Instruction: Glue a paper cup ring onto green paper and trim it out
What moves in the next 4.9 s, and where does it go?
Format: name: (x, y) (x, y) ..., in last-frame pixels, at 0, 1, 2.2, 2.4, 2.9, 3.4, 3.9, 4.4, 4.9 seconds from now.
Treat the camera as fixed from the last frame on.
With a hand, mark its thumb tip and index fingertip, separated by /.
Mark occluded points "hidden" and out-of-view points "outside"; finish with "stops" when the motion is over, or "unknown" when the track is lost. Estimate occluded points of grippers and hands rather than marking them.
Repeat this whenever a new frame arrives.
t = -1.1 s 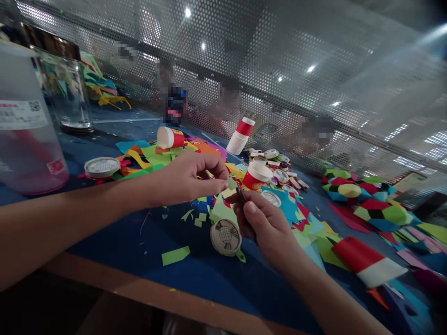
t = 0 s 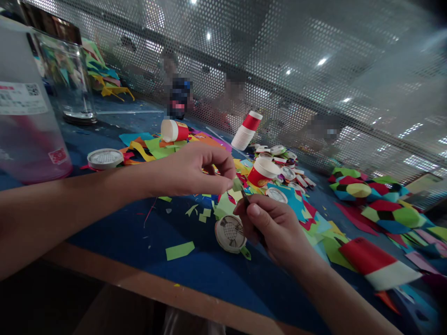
dark thread snips: (249, 209) (249, 210) (247, 215) (246, 213) (245, 211) (246, 211) (250, 218) (285, 193) (280, 196)
small light green paper piece: (237, 184) (237, 185) (238, 186) (238, 187) (240, 187) (240, 187) (239, 186) (213, 227) (212, 237)
left hand: (229, 185)/(225, 185) (229, 184)/(224, 185) (230, 187)/(225, 188) (230, 188)/(224, 188) (233, 187)/(226, 189) (231, 187)/(226, 189) (230, 185)/(225, 185) (209, 220)/(206, 224) (207, 229)/(206, 232)
right hand: (246, 204)/(237, 218) (241, 206)/(238, 220) (239, 208)/(239, 225) (241, 208)/(238, 226) (241, 208)/(235, 223) (243, 208)/(237, 225) (247, 209)/(232, 217) (294, 167)/(263, 178) (288, 170)/(261, 184)

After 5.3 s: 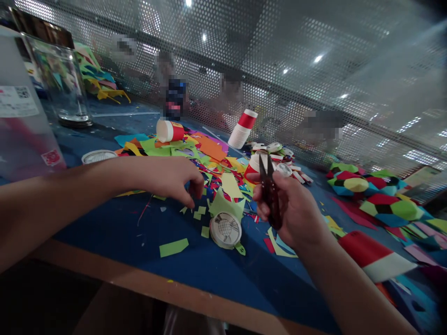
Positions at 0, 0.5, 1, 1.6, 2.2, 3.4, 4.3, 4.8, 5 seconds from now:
dark thread snips: (270, 191) (263, 195) (253, 197) (244, 202) (243, 205) (244, 203) (245, 202) (243, 205) (243, 205)
small light green paper piece: (202, 210) (204, 208) (225, 167) (233, 176) (229, 177) (228, 177) (230, 179) (231, 175) (231, 180)
left hand: (194, 205)/(197, 200) (200, 213)/(200, 209) (224, 165)/(219, 160) (232, 176)/(228, 173) (229, 180)/(221, 169) (228, 181)/(219, 169) (230, 182)/(220, 171) (231, 178)/(219, 167) (232, 182)/(221, 170)
right hand: (271, 169)/(253, 179) (257, 178)/(246, 187) (250, 180)/(245, 208) (240, 193)/(227, 211) (239, 196)/(224, 208) (242, 195)/(226, 208) (241, 193)/(234, 214) (240, 198)/(226, 210) (241, 199)/(226, 210)

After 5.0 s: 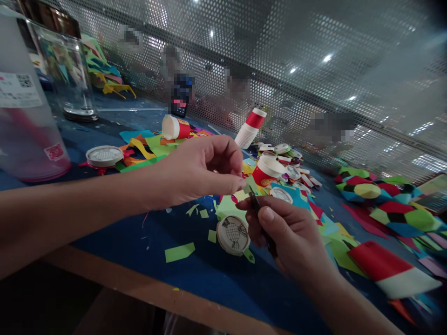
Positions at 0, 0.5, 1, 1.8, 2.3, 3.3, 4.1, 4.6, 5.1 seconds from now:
right hand: (257, 206)/(237, 215) (257, 205)/(239, 216) (257, 204)/(242, 220) (258, 203)/(251, 228) (258, 207)/(238, 216) (258, 203)/(236, 216) (261, 201)/(238, 213) (260, 202)/(237, 212) (261, 202)/(238, 216)

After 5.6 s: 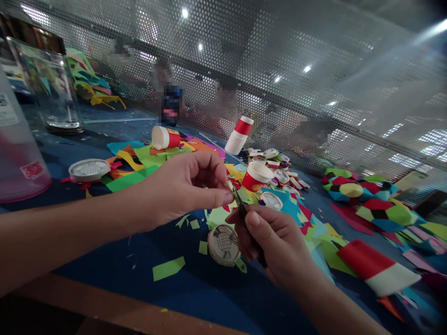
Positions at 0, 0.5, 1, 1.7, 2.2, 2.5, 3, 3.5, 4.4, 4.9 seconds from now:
dark thread snips: (244, 218) (243, 219) (248, 232) (260, 219) (264, 220) (266, 216) (270, 210) stops
small light green paper piece: (236, 195) (234, 195) (233, 194) (233, 216) (235, 220) (233, 210) (211, 227) (194, 240) stops
left hand: (235, 198)/(223, 187) (230, 201)/(221, 186) (231, 195)/(219, 186) (224, 219)/(224, 208) (233, 227)/(237, 211) (229, 213)/(232, 207) (190, 262)/(204, 238) (169, 198)/(173, 197) (177, 196)/(182, 200) (193, 224)/(195, 226)
right hand: (245, 212)/(226, 226) (242, 212)/(221, 225) (246, 211)/(222, 221) (234, 214)/(232, 220) (235, 213)/(231, 219) (243, 202)/(236, 212) (247, 196)/(241, 208) stops

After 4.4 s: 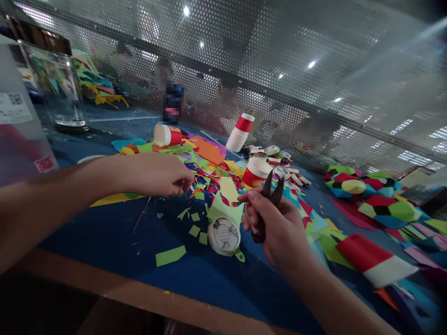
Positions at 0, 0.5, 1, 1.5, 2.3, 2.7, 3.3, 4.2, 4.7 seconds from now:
dark thread snips: (267, 200) (268, 201) (267, 200) (246, 202) (239, 215) (239, 215) (240, 218) stops
small light green paper piece: (195, 217) (199, 213) (203, 209) (222, 188) (229, 184) (230, 189) (231, 192) (232, 190) (233, 194)
left hand: (178, 190)/(183, 194) (194, 217)/(195, 219) (195, 206)/(203, 213) (218, 186)/(215, 182) (228, 183)/(225, 171) (226, 192)/(224, 176) (228, 195)/(224, 178) (230, 191)/(221, 176) (230, 197)/(222, 182)
right hand: (245, 188)/(242, 199) (245, 188)/(241, 199) (244, 190)/(241, 200) (228, 198)/(226, 201) (231, 203)/(220, 207) (233, 204)/(228, 222) (235, 206)/(232, 228) (237, 208)/(223, 218) (235, 208)/(229, 228)

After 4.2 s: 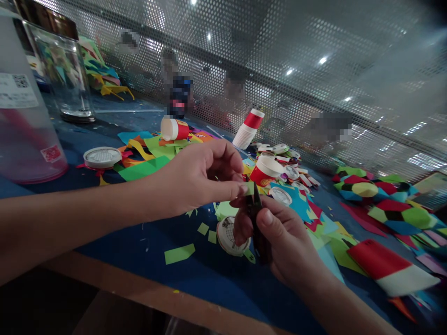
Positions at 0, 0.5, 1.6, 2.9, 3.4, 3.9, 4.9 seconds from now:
right hand: (256, 209)/(237, 217) (252, 208)/(243, 229) (251, 205)/(244, 228) (250, 208)/(241, 226) (248, 206)/(241, 225) (248, 207)/(241, 226) (263, 193)/(240, 207)

